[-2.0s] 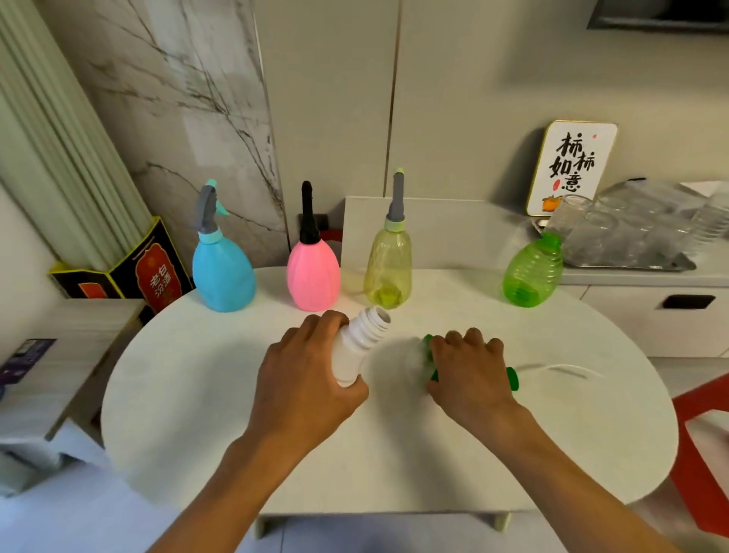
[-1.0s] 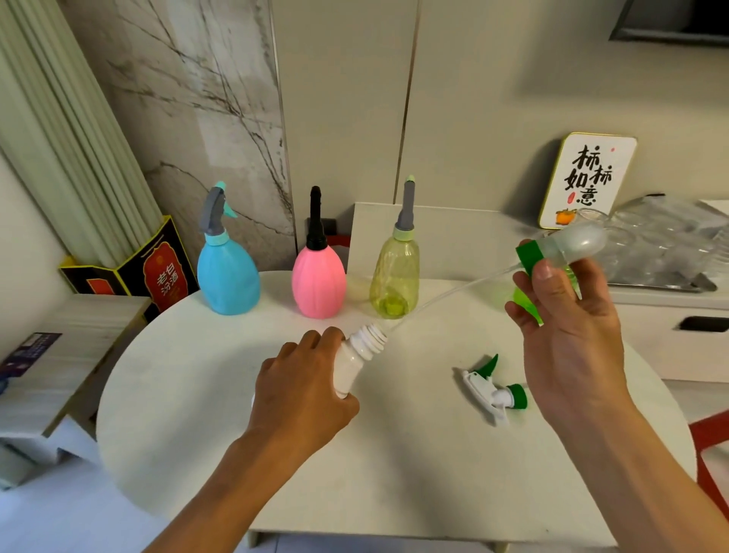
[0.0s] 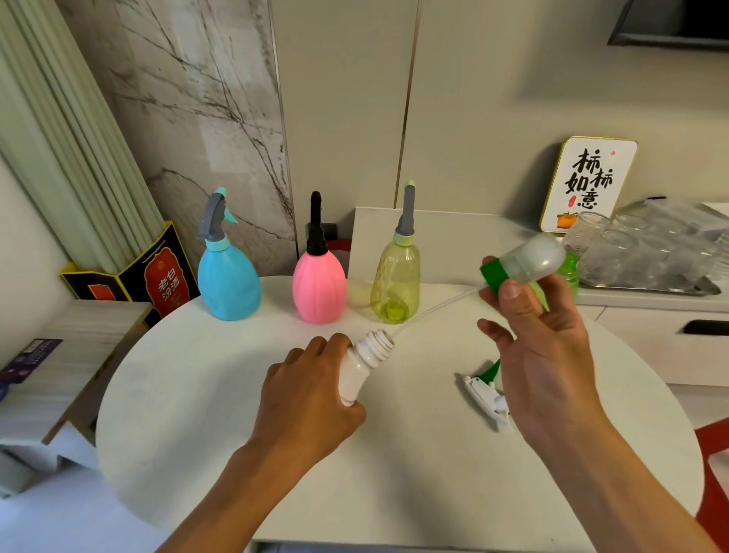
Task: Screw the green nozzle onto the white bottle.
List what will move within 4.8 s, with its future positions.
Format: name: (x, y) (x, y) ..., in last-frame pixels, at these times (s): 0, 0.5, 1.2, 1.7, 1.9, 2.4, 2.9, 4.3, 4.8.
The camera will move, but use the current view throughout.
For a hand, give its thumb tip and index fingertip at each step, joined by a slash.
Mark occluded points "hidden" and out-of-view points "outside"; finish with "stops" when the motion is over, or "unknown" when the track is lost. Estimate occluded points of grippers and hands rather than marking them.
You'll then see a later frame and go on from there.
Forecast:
white plastic bottle: (351, 376) (357, 384) (370, 390) (374, 388) (367, 379) (359, 387) (348, 387) (348, 400) (349, 400)
green nozzle with translucent cover: (527, 261) (421, 315) (423, 313) (435, 321) (437, 320) (435, 325) (425, 330) (432, 366) (433, 367)
left hand: (363, 399)/(348, 356) (372, 405)/(359, 367) (396, 422)/(374, 378) (391, 410)/(379, 373) (385, 401)/(371, 366) (379, 418)/(368, 371) (365, 422)/(359, 375) (351, 427)/(362, 372) (362, 427)/(367, 366)
right hand: (500, 293)/(510, 262) (397, 352)/(427, 297) (389, 353)/(394, 325) (389, 346)/(388, 332) (400, 337)/(387, 330) (392, 360)/(384, 344) (407, 365)/(415, 296) (394, 381)/(406, 326) (402, 378)/(408, 342)

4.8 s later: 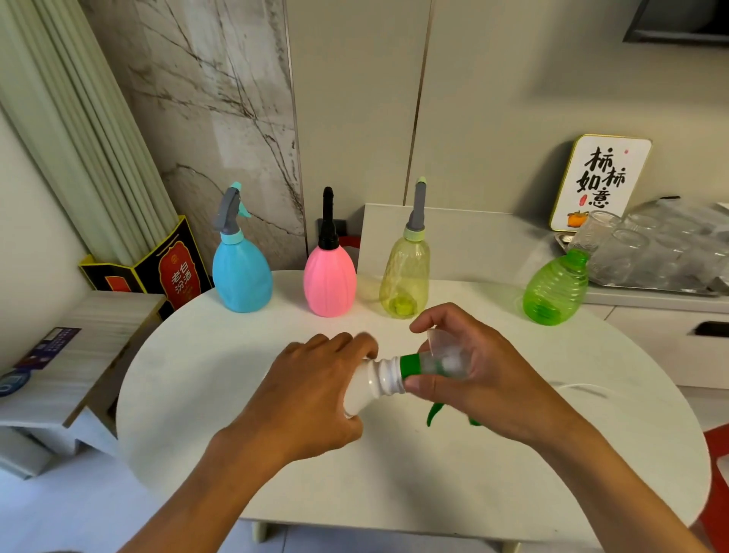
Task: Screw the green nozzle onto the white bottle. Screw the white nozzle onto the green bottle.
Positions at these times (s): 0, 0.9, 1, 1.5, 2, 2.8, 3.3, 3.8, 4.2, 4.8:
white plastic bottle: (359, 389) (396, 432) (395, 410) (404, 408) (402, 410) (409, 321) (489, 257) (480, 275) (487, 280) (487, 280)
green nozzle with translucent cover: (442, 358) (432, 272) (429, 280) (444, 264) (430, 260) (464, 237) (525, 183) (505, 210) stops
ribbed green bottle: (556, 290) (556, 290) (556, 290) (556, 290) (556, 290) (556, 290) (556, 290) (556, 290) (553, 286) (571, 281)
left hand: (372, 415)/(377, 357) (447, 421)/(438, 382) (446, 424)/(428, 376) (432, 445)/(447, 414) (438, 425)/(443, 405) (438, 387)/(397, 288) (411, 404)/(407, 338) (407, 409)/(413, 346) (403, 402)/(406, 339) (406, 398)/(407, 337)
right hand: (411, 368)/(418, 333) (427, 313)/(404, 311) (419, 317)/(398, 316) (432, 315)/(389, 314) (417, 309)/(390, 320) (376, 348)/(398, 307) (473, 262)/(501, 241) (464, 290)/(488, 262) (557, 268)/(578, 268) (553, 278)/(594, 269)

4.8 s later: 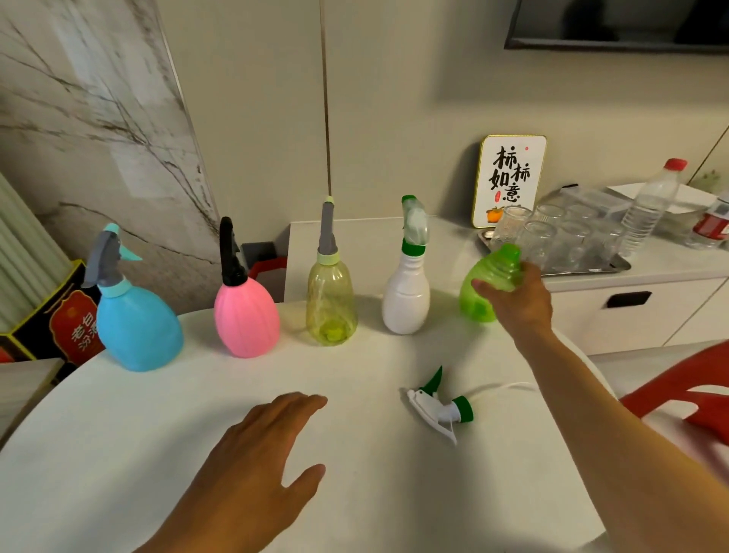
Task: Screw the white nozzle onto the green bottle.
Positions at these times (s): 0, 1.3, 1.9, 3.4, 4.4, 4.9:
ribbed green bottle: (487, 285) (241, 480) (334, 487) (292, 478) (295, 474) (295, 522)
white nozzle with green trigger: (435, 409) (460, 293) (552, 248) (397, 364) (398, 356) (377, 322)
left hand: (330, 449)/(324, 378) (355, 483)/(312, 358) (383, 506)/(350, 373) (305, 492)/(319, 378) (319, 486)/(321, 371) (365, 506)/(354, 388)
right hand: (474, 281)/(510, 267) (476, 316)/(485, 290) (531, 282)/(537, 249) (358, 389)/(376, 316) (355, 386)/(391, 302) (370, 367)/(354, 333)

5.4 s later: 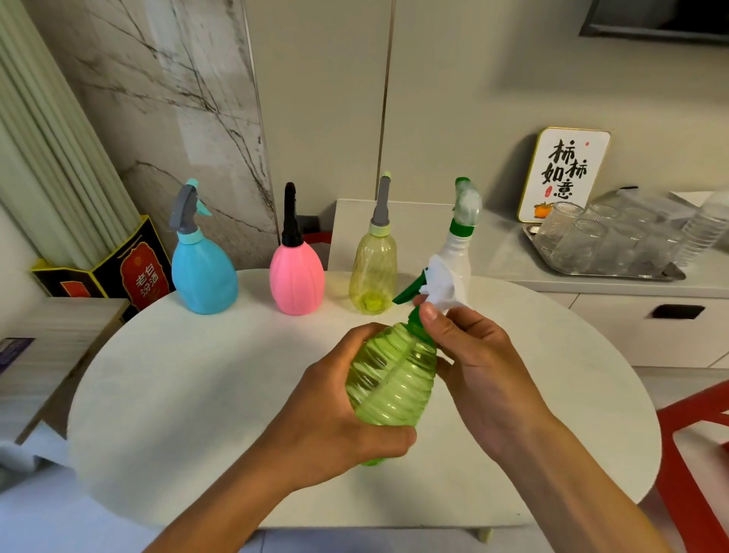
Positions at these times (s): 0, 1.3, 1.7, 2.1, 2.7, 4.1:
ribbed green bottle: (391, 382) (385, 362) (392, 357) (394, 391) (395, 386) (421, 401)
white nozzle with green trigger: (439, 286) (448, 279) (458, 270) (450, 279) (437, 284) (471, 290)
left hand: (416, 437)/(407, 340) (416, 413)/(380, 313) (425, 419)/(385, 314) (406, 435)/(412, 369) (426, 433)/(407, 364) (448, 467)/(423, 375)
right hand: (423, 321)/(409, 309) (441, 292)/(412, 290) (451, 287)/(424, 284) (440, 293)/(404, 290) (425, 300)/(399, 298) (425, 299)/(449, 339)

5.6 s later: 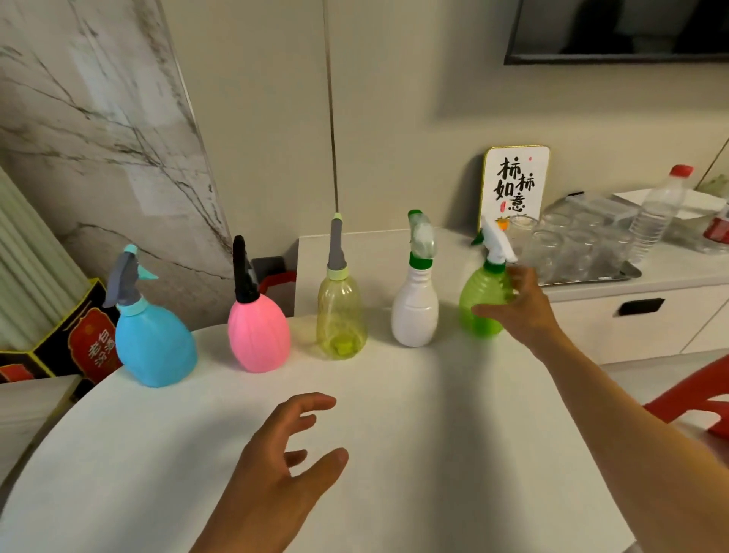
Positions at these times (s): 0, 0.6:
left hand: (347, 448)/(339, 402) (323, 422)/(314, 376)
right hand: (469, 309)/(504, 270) (493, 313)/(524, 280)

